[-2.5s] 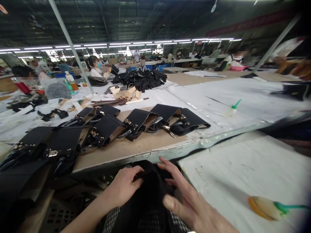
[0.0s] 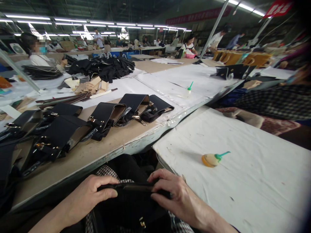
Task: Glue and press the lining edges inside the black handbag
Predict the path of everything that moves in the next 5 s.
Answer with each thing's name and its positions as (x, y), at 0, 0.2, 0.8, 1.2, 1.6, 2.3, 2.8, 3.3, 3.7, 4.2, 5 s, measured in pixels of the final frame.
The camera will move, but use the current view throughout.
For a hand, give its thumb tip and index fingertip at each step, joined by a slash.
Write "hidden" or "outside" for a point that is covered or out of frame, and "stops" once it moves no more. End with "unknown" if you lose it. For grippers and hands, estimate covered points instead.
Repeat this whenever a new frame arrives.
black handbag with gold clasp: (134, 208) (133, 207) (133, 205) (133, 205) (134, 207) (133, 212) (130, 216) (124, 213) (122, 213) (123, 208) (127, 201)
left hand: (118, 191)/(125, 186) (119, 190)/(123, 191) (119, 188)/(119, 195) (117, 187)/(118, 195) (116, 188)/(115, 197) (114, 190)/(116, 193) (111, 196)/(117, 195) (102, 192)/(105, 194) (101, 196)/(105, 197) (106, 191)/(97, 203) (106, 183)/(103, 192)
right hand: (155, 195)/(154, 199) (154, 192)/(156, 197) (149, 185)/(155, 188) (148, 190)/(143, 178) (149, 194)/(145, 197) (146, 196)/(144, 199) (118, 207)/(133, 200) (118, 200)/(109, 197) (104, 197)/(117, 196) (114, 189)/(128, 189) (114, 182)/(124, 182)

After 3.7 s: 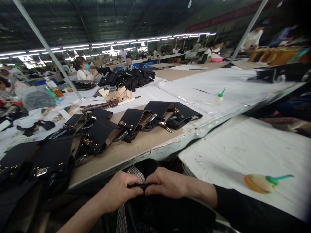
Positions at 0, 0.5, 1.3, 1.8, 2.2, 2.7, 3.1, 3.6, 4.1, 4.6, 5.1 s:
black handbag with gold clasp: (165, 214) (167, 209) (167, 203) (168, 207) (168, 209) (169, 212) (166, 217) (168, 217) (179, 222) (185, 224) (186, 216)
left hand: (144, 192)/(145, 195) (148, 188)/(142, 197) (146, 182)/(143, 189) (146, 187)/(141, 193) (146, 194)/(143, 195) (149, 191)/(139, 196) (144, 194)/(138, 204) (151, 191)/(151, 189) (160, 183)/(151, 192) (162, 185)/(152, 192) (169, 198)/(170, 193)
right hand: (146, 194)/(157, 196) (155, 189)/(169, 192) (152, 182)/(162, 185) (152, 185)/(156, 190) (152, 188)/(150, 190) (149, 191)/(147, 190) (148, 192)/(146, 195) (161, 190)/(165, 198) (196, 207)/(204, 222) (213, 219)/outside (206, 203)/(209, 220)

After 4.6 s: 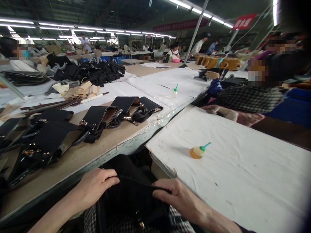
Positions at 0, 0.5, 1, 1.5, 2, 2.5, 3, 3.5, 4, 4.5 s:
black handbag with gold clasp: (134, 204) (137, 197) (138, 190) (137, 193) (138, 198) (141, 198) (140, 201) (138, 203) (137, 195) (136, 198)
left hand: (118, 177)/(108, 187) (123, 186)/(125, 181) (140, 179)/(139, 178) (139, 186)/(137, 180) (141, 190)/(139, 182) (145, 188)/(143, 187) (146, 191)/(143, 187) (145, 181)/(136, 186) (128, 175)/(123, 180) (132, 177)/(126, 187)
right hand: (154, 191)/(156, 201) (152, 180)/(155, 193) (154, 177)/(150, 179) (148, 182)/(155, 186) (148, 185)/(148, 191) (154, 187)/(165, 190) (153, 189)/(157, 199) (152, 187)/(152, 194) (156, 182)/(149, 186) (160, 186)/(148, 186)

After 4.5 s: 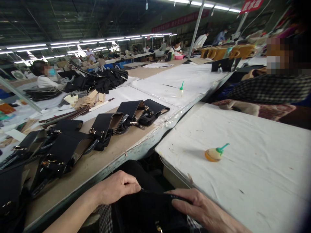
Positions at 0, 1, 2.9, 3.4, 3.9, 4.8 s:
black handbag with gold clasp: (148, 212) (145, 211) hidden hidden (155, 211) (120, 231)
left hand: (142, 188)/(137, 198) (129, 186)/(134, 186) unknown

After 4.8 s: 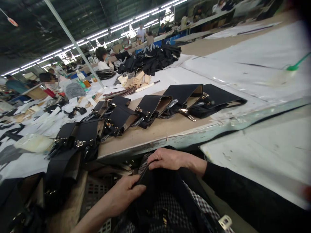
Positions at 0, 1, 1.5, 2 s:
black handbag with gold clasp: (163, 201) (184, 207) (201, 221) (213, 226)
right hand: (150, 170)/(149, 173) (235, 205)/(214, 200) outside/(222, 220) (247, 232)/(236, 226)

